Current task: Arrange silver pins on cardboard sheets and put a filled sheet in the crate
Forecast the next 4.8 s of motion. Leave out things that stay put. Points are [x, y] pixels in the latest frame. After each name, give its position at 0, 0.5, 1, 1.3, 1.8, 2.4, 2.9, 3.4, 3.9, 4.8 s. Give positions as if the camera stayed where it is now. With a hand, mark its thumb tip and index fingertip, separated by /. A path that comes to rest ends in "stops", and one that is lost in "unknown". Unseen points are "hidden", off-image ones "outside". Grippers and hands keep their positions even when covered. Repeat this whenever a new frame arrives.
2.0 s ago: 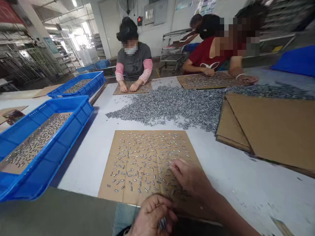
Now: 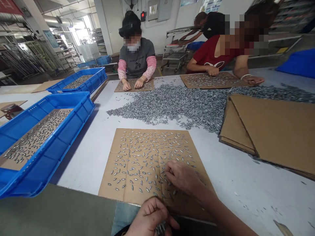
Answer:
handful of silver pins: [160, 229] [165, 231] [171, 234] [160, 211] [153, 208] [163, 225] outside [167, 229] [162, 226] [169, 218]

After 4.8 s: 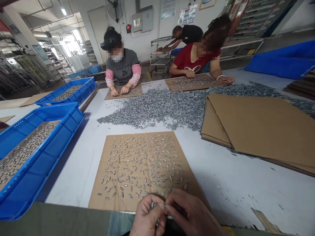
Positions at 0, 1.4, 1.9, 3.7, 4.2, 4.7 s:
handful of silver pins: [157, 222] [156, 222] [143, 220] hidden hidden [132, 234]
left hand: [162, 201]/[161, 208] [156, 212]/[155, 198] [144, 199]/[149, 200] unknown
right hand: [167, 202]/[170, 212] [164, 216]/[162, 222] [151, 159]/[151, 165] [143, 203]/[143, 212] unknown

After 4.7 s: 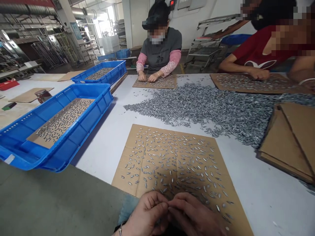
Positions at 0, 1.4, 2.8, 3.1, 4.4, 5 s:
handful of silver pins: [158, 224] [166, 220] outside outside outside outside
left hand: [168, 202]/[166, 209] [167, 193]/[172, 207] [174, 211]/[177, 228] [177, 213]/[178, 232] [191, 215]/[189, 231] [186, 233]/outside
right hand: [172, 209]/[166, 210] [175, 202]/[173, 207] outside/[164, 231] unknown

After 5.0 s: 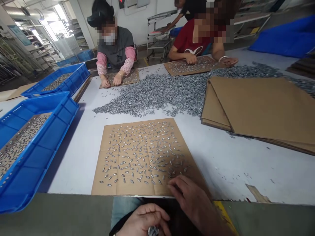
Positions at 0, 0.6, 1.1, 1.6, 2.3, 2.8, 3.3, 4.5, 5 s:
handful of silver pins: [153, 231] [163, 226] [172, 223] [169, 215] [162, 217] [161, 217] [167, 218] [165, 215] hidden

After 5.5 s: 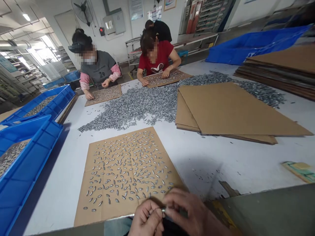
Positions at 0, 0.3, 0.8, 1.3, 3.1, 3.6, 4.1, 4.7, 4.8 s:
left hand: [160, 206]/[158, 218] [158, 205]/[158, 217] [154, 204]/[156, 215] [164, 208]/[166, 220] unknown
right hand: [166, 201]/[168, 208] [163, 168]/[164, 176] [162, 170]/[162, 177] [172, 194]/[172, 202] unknown

